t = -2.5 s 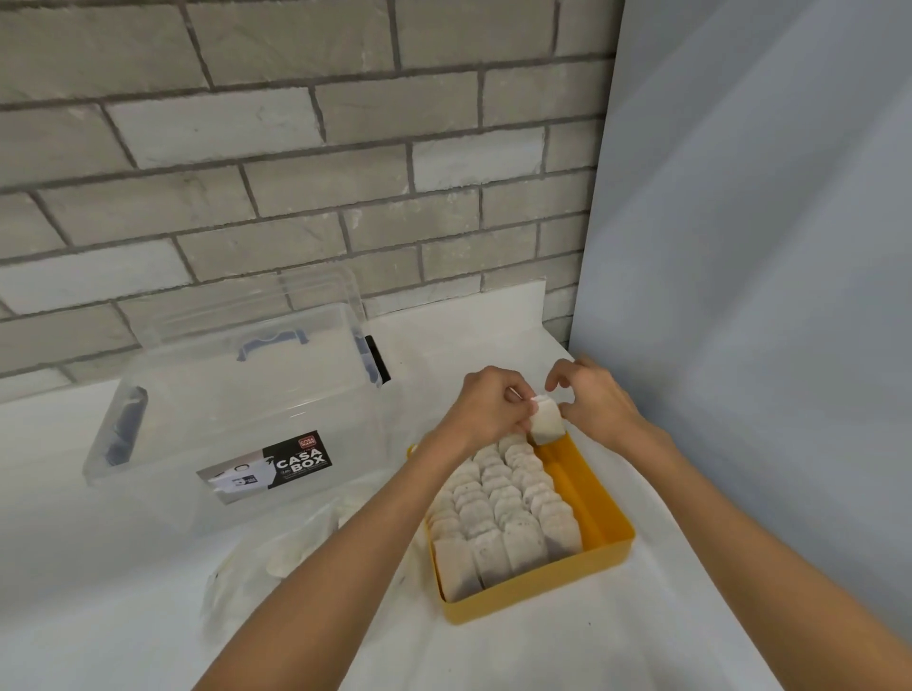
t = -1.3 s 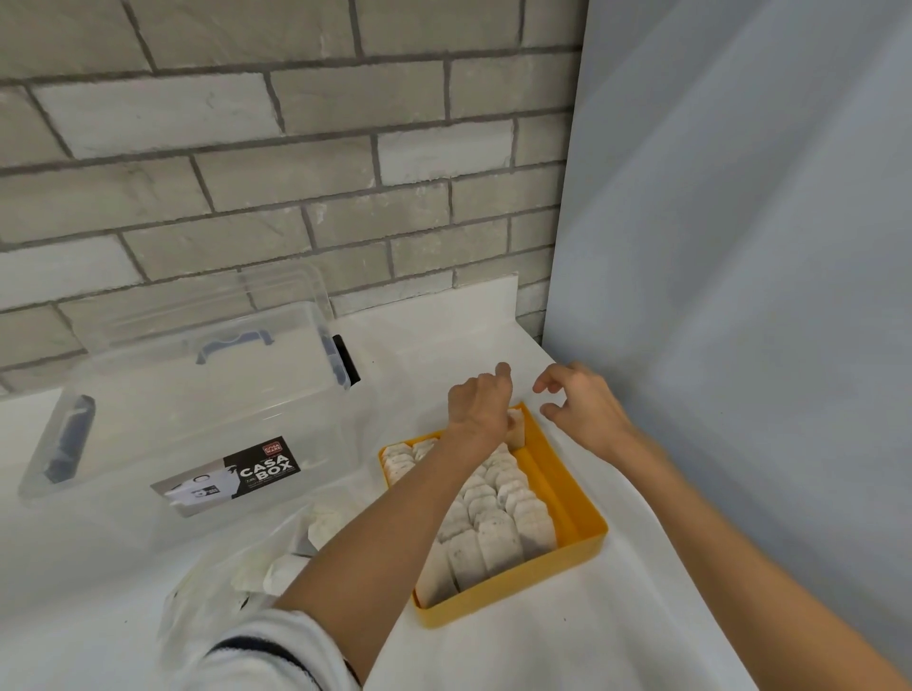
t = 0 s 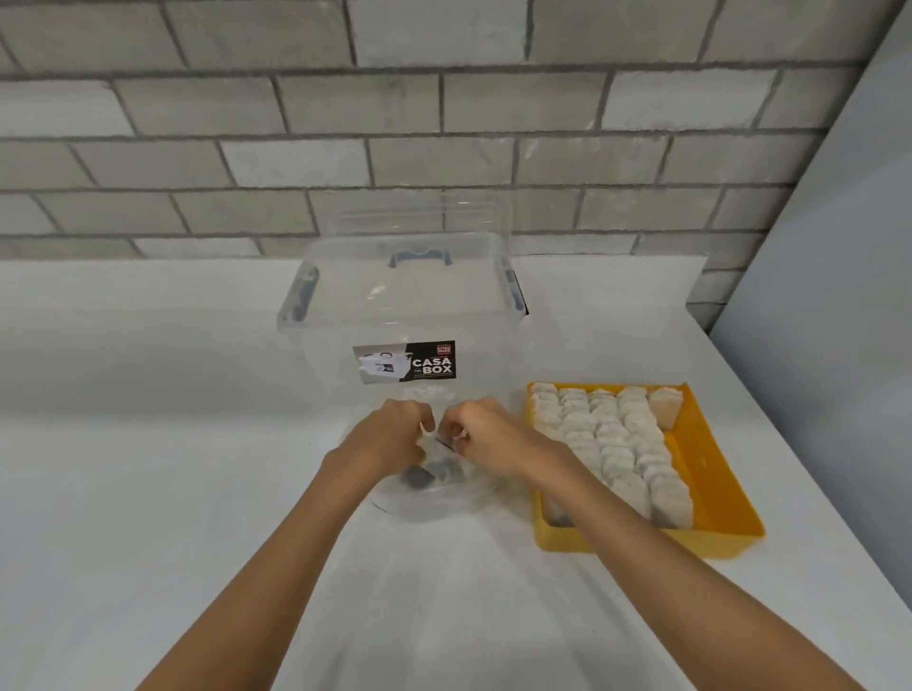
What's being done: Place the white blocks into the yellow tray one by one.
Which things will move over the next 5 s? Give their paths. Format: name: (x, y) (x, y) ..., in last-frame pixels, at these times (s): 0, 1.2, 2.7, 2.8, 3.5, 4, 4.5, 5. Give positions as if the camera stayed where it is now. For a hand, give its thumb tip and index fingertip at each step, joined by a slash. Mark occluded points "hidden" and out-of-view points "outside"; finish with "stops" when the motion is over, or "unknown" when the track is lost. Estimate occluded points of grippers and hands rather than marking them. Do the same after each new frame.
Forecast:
white tea bag: hidden (409, 405) (454, 393) (487, 379) (563, 389) (560, 395) (651, 399) (680, 422)
white tea bag: hidden (424, 443) (479, 394) (521, 376) (684, 412) (677, 414) (685, 416) hidden
left hand: (419, 452)/(432, 428) (402, 389)/(410, 378) (460, 365)/(465, 360) (492, 355)/(498, 349) (567, 365)/(579, 362) (565, 372)/(575, 369) (644, 376)/(650, 376) (671, 393)/(676, 400)
right hand: (455, 434)/(445, 440) (448, 426)/(426, 424) (485, 381)/(481, 375) (525, 356)/(521, 358) (687, 391)/(675, 394) (683, 386)/(677, 390) (702, 385)/(708, 375) (745, 398)/(747, 389)

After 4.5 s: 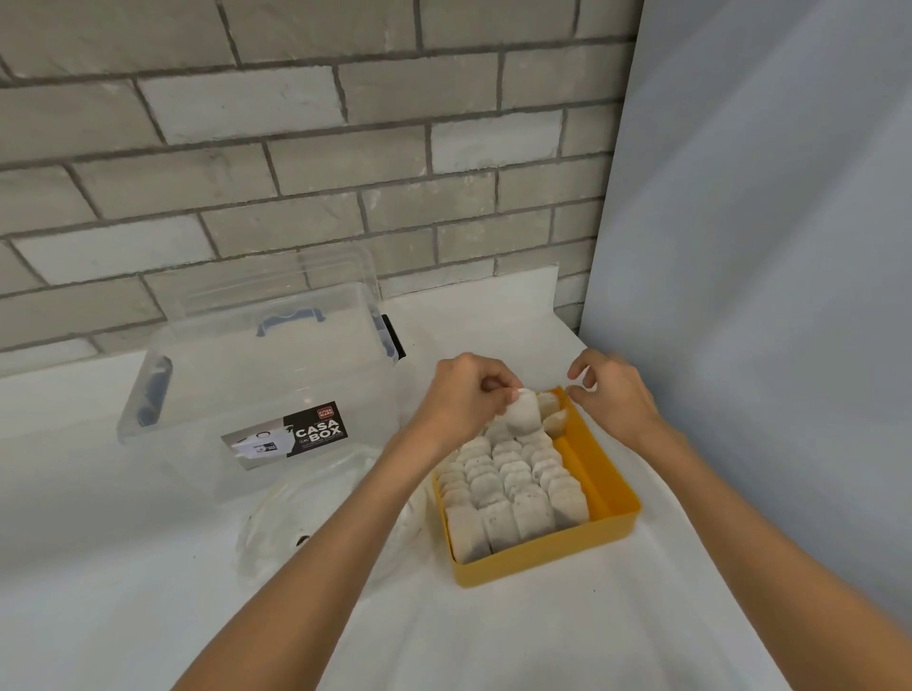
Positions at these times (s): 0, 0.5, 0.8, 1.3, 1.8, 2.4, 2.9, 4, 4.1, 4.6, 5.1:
white tea bag: (523, 413) (561, 423) (554, 417) (557, 422) stops
white tea bag: hidden hidden hidden hidden hidden hidden hidden (374, 491) (374, 493) (373, 498) (389, 473)
white tea bag: hidden hidden hidden hidden hidden hidden hidden hidden hidden (351, 513) (341, 483)
left hand: (513, 393)/(518, 392) (548, 398)/(554, 404) (534, 396)/(539, 399) (550, 400)/(542, 391) (519, 374)/(520, 375) (356, 487)/(363, 488) (358, 549)/(343, 528) (342, 490)/(333, 463) (344, 494)/(344, 465) (340, 494)/(331, 486) (339, 476)/(335, 483)
right hand: (570, 385)/(572, 375) (604, 389)/(603, 381) (608, 387)/(607, 380) (604, 392)/(601, 383) (577, 379)/(569, 368) (387, 450)/(372, 454) (363, 511)/(355, 516) (385, 469)/(376, 478) (382, 471)/(376, 480) (381, 474)/(376, 481) (405, 447)/(391, 454)

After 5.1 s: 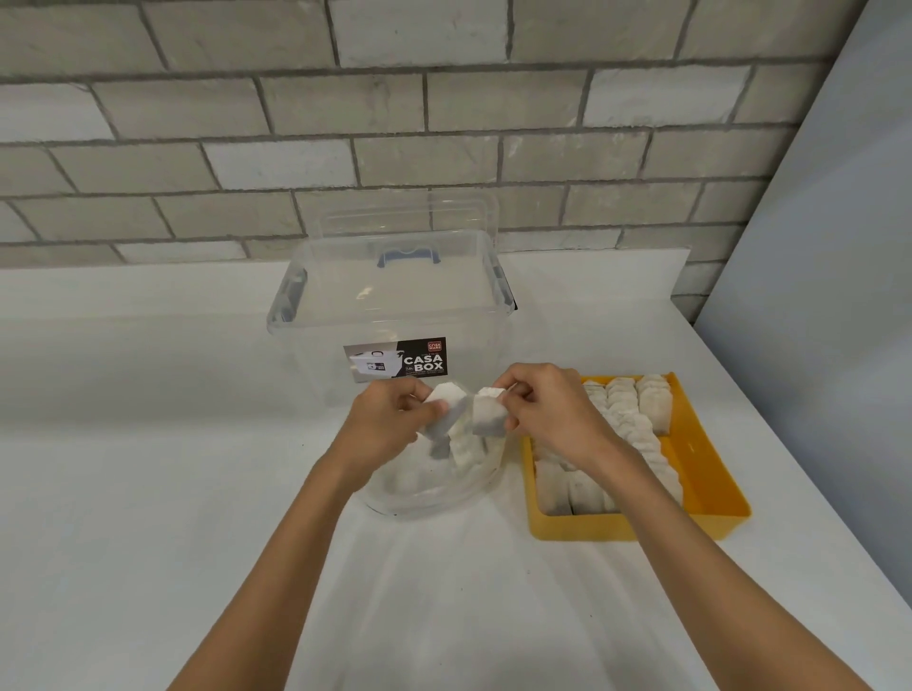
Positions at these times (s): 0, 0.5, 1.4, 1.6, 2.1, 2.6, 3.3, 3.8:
white tea bag: (490, 413) (644, 368) (660, 416) (666, 418) (666, 418) hidden hidden hidden
white tea bag: (446, 410) (545, 377) (561, 391) (579, 381) (678, 379) (675, 410) (669, 428) (672, 428)
left hand: (446, 403)/(441, 409) (539, 368)/(540, 373) (549, 381)/(550, 387) (566, 384)/(563, 385) (669, 355)/(657, 352) (670, 387)/(667, 384) (648, 406)/(660, 410) (645, 401)/(660, 407)
right hand: (509, 393)/(494, 397) (672, 356)/(651, 356) (680, 391)/(674, 379) (664, 374)/(654, 372) (669, 383)/(671, 380) (744, 410)/(734, 405) (747, 418)/(736, 412) (743, 419)/(729, 411)

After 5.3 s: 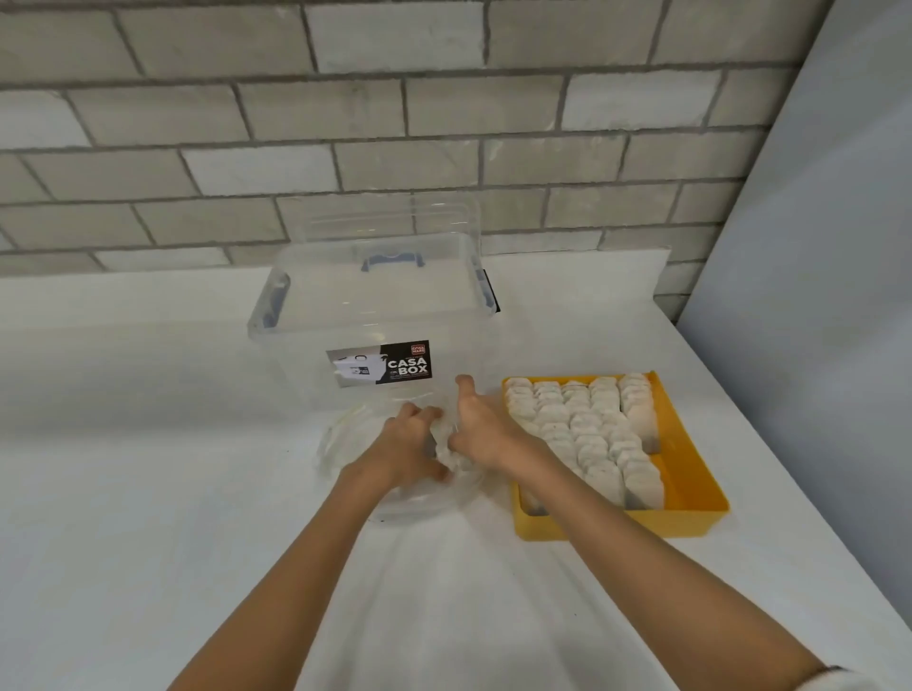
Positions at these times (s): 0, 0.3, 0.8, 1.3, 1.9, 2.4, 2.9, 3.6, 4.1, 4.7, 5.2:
white tea bag: hidden hidden hidden hidden hidden hidden hidden (351, 426) (367, 407) (534, 364) (549, 379)
white tea bag: hidden hidden hidden hidden hidden hidden hidden (392, 466) (408, 452) (614, 374) (649, 431)
left hand: (451, 475)/(439, 408) (466, 479)/(446, 410) (459, 479)/(454, 436) (399, 458)/(416, 430) (385, 446)/(418, 427) (410, 429)/(418, 425) (380, 441)/(399, 432) (348, 417)/(351, 417) (362, 394)/(365, 399) (524, 342)/(523, 346) (537, 360)/(540, 361)
right hand: (459, 435)/(456, 386) (462, 424)/(455, 388) (452, 428)/(451, 391) (481, 414)/(461, 385) (444, 411)/(418, 414) (455, 422)/(431, 422) (419, 444)/(415, 435) (406, 451)/(376, 454) (412, 443)/(404, 442) (612, 358)/(608, 360) (658, 408)/(644, 409)

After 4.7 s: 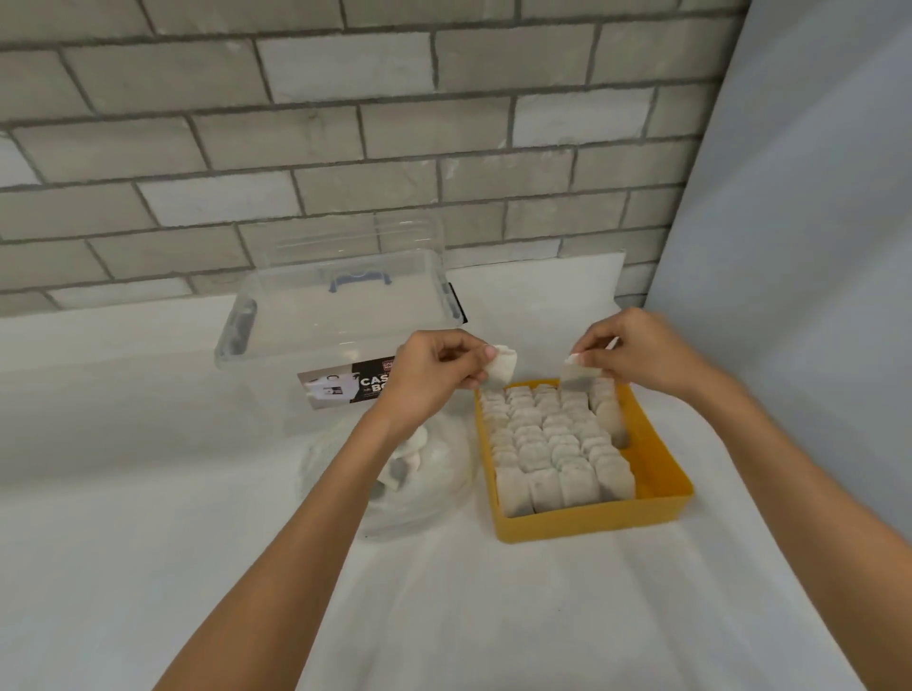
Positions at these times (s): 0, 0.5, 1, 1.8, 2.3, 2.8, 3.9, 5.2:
white tea bag: (499, 369) (513, 383) (532, 395) (631, 419) (625, 428) (633, 444) (622, 441) (622, 441)
white tea bag: (579, 373) (618, 426) (617, 428) hidden hidden hidden hidden hidden
left hand: (490, 350)/(490, 354) (504, 365)/(507, 366) (528, 380)/(529, 383) (604, 413)/(613, 412) (607, 420)/(613, 415) (622, 440)/(624, 430) (562, 378)/(563, 368) (390, 436)/(394, 435)
right hand: (576, 358)/(572, 360) (624, 403)/(611, 405) (625, 398)/(618, 396) (653, 400)/(643, 399) (642, 413)/(634, 419) (651, 396)/(640, 396) (607, 380)/(592, 381) (408, 437)/(397, 423)

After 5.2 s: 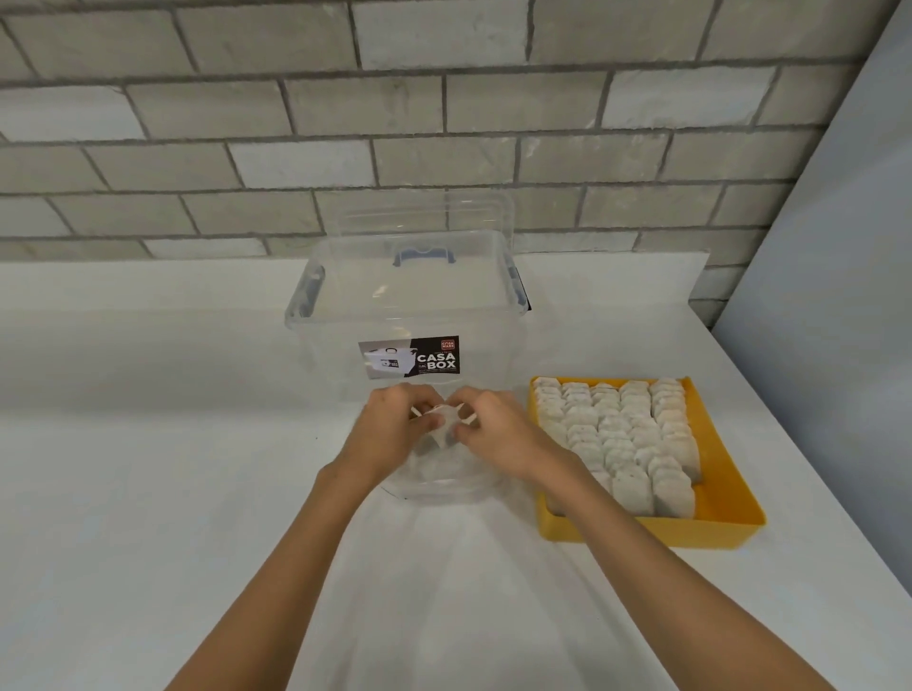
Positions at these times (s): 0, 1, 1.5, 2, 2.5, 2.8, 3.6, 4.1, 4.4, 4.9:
white tea bag: (425, 430) (495, 363) (576, 369) (578, 393) (581, 398) (601, 421) (701, 465) (697, 471) (699, 475) (703, 479)
white tea bag: (447, 427) (520, 381) (677, 404) (697, 463) (691, 472) (690, 467) hidden hidden hidden hidden
left hand: (441, 417)/(445, 415) (512, 366)/(504, 358) (585, 352)/(584, 355) (586, 372)/(588, 373) (581, 384)/(580, 382) (608, 408)/(600, 406) (689, 457)/(695, 442) (681, 447)/(688, 446) (689, 443)/(700, 451) (706, 480)/(696, 456)
right hand: (458, 420)/(449, 404) (518, 357)/(517, 352) (684, 380)/(675, 381) (707, 426)/(693, 431) (689, 436)/(677, 437) (697, 434)/(682, 429) (778, 424)/(762, 417) (772, 423)/(756, 414) (770, 427)/(754, 418) (760, 428)/(744, 418)

